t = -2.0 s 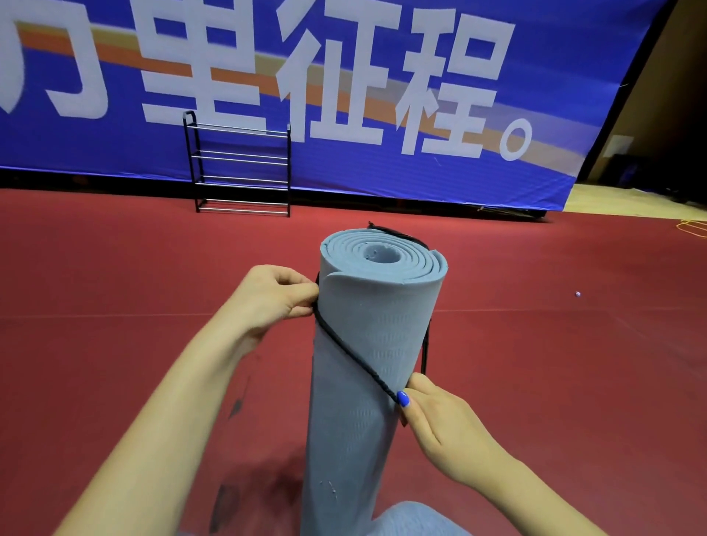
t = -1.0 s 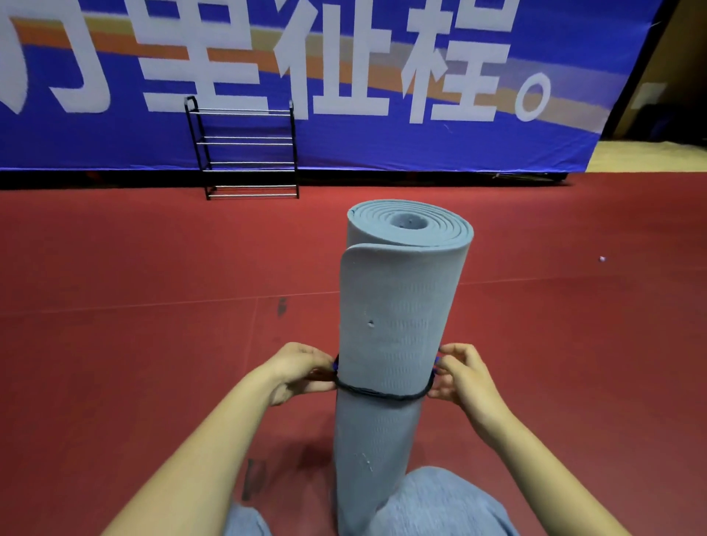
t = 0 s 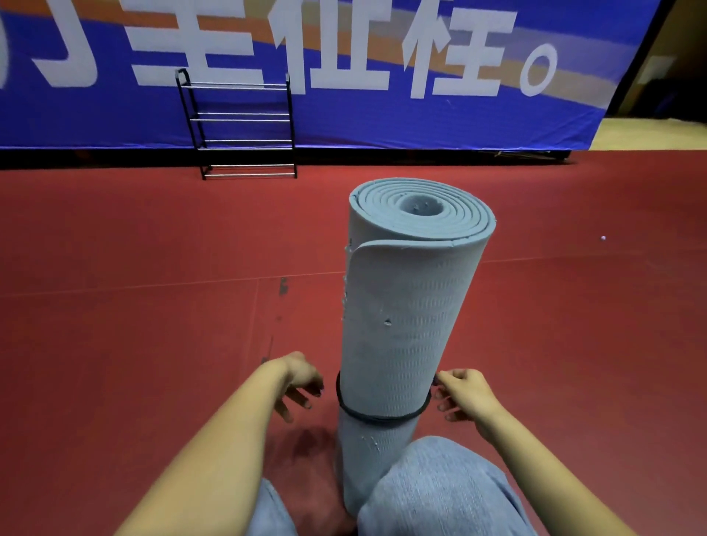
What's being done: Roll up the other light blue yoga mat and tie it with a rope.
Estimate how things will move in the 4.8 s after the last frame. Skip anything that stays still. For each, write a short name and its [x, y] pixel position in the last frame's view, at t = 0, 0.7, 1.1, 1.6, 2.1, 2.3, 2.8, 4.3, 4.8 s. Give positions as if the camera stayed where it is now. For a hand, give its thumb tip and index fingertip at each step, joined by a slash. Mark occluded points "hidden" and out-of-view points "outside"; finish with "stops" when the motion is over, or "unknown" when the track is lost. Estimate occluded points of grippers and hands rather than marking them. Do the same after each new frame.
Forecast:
light blue rolled yoga mat: [394, 348] [394, 340] [428, 335] [421, 306] [419, 303] [422, 304] [436, 297] [348, 199] hidden
black elastic rope loop: [382, 419] [382, 419] [382, 419] [382, 419] [382, 419] [382, 419] [426, 397] [359, 330] outside
left hand: [320, 384]/[320, 391] [453, 275]/[413, 189] [470, 279]/[433, 223] [408, 199]/[420, 194] [402, 194]/[421, 188] [431, 208]/[382, 148] [485, 335]/[368, 243] [365, 226]/[317, 212] outside
right hand: [435, 376]/[433, 387] [444, 297]/[444, 286] [481, 248]/[493, 214] [458, 244]/[417, 184] [403, 270]/[421, 211] [409, 265]/[433, 212] [418, 246]/[453, 210] [339, 189]/[361, 161] unknown

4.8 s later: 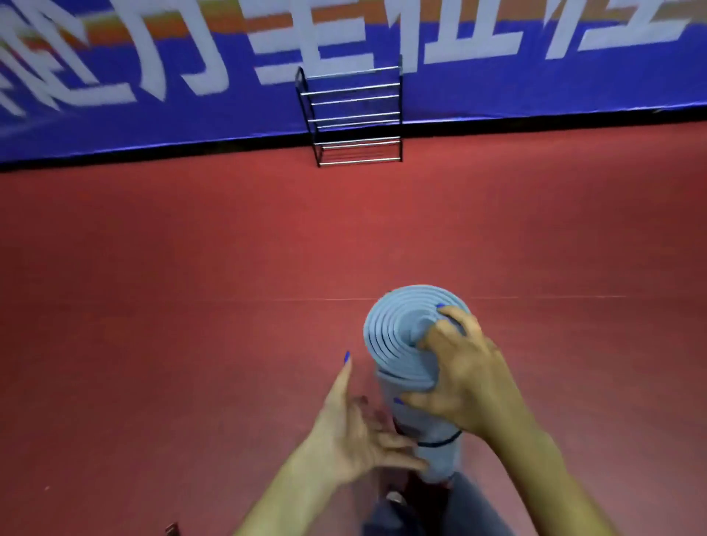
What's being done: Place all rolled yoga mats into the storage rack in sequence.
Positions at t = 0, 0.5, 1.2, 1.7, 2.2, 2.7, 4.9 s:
light blue rolled yoga mat: [418, 381] [290, 242] [264, 74] outside outside outside hidden
black elastic rope loop: [435, 443] [318, 289] hidden hidden outside hidden hidden
left hand: [363, 356]/[392, 393] [241, 342]/[276, 358] [254, 76]/[275, 87] outside outside outside [277, 54]/[280, 53]
right hand: [396, 395]/[415, 349] [278, 229]/[291, 210] [257, 39]/[262, 35] outside outside outside unknown

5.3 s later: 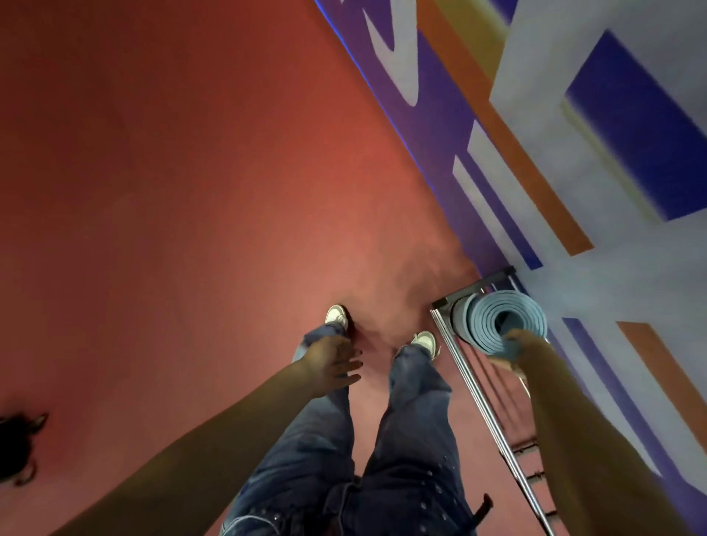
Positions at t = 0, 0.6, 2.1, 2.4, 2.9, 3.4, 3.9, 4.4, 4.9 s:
left hand: [355, 348]/[354, 353] [289, 379]/[291, 385] outside outside outside outside outside outside outside

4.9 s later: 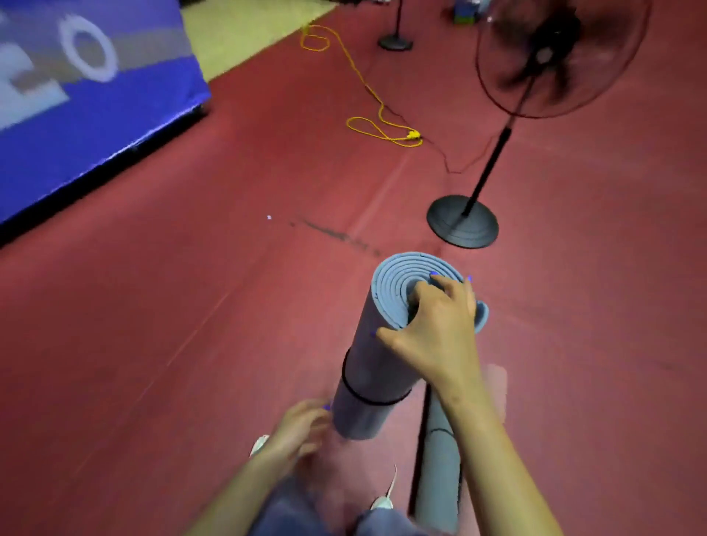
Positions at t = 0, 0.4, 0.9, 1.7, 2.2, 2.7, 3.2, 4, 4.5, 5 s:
light blue rolled yoga mat: [392, 345] outside outside outside outside outside outside outside outside outside
left hand: [336, 413]/[334, 407] outside outside outside outside outside outside outside outside outside
right hand: [380, 333]/[416, 318] outside outside outside unknown

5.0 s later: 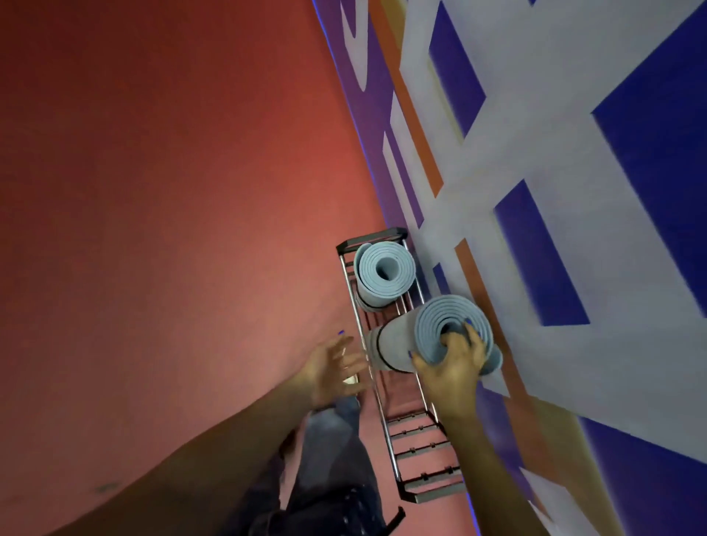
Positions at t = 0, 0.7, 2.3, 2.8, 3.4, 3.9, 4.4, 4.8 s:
light blue rolled yoga mat: [429, 337] [388, 320] hidden [403, 344] [394, 314] [367, 327] hidden hidden
left hand: [348, 337]/[358, 343] [343, 344]/[348, 357] [326, 373]/[330, 377] [311, 368]/[318, 372] [310, 355]/[315, 353] [251, 392]/[256, 387] outside outside
right hand: [410, 360]/[436, 348] [378, 365]/[380, 336] unknown

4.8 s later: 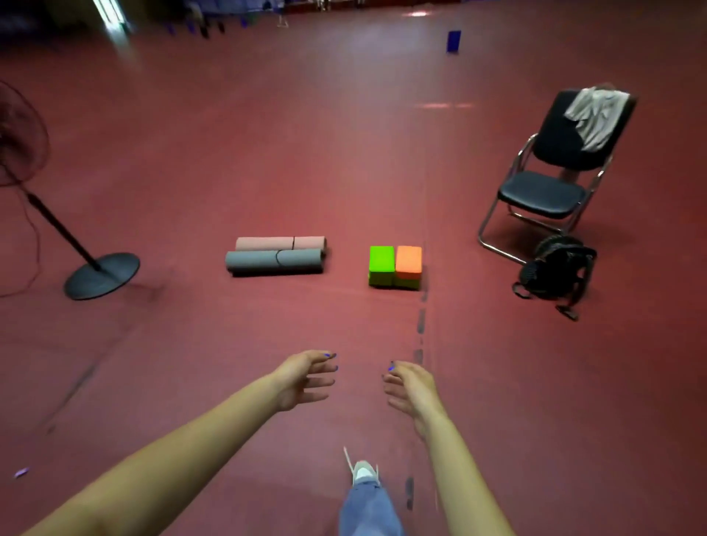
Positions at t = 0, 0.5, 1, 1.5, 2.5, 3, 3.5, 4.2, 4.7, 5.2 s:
dark gray rolled yoga mat: [275, 261] [275, 261] [275, 261] [275, 261] [271, 229] [269, 172] [223, 225] [163, 415] outside hidden
left hand: [329, 356]/[336, 356] [275, 261]/[279, 260] [282, 194]/[285, 191] [287, 202]/[288, 201] [285, 242]/[284, 240] [271, 180]/[272, 181] [248, 218]/[253, 210] [273, 383]/[273, 374] outside unknown
right hand: [390, 372]/[388, 366] [323, 213]/[320, 207] [326, 163]/[324, 160] [321, 186]/[319, 186] [280, 217]/[286, 211] [250, 136]/[253, 130] [231, 151]/[225, 145] [112, 267]/[66, 273] outside unknown

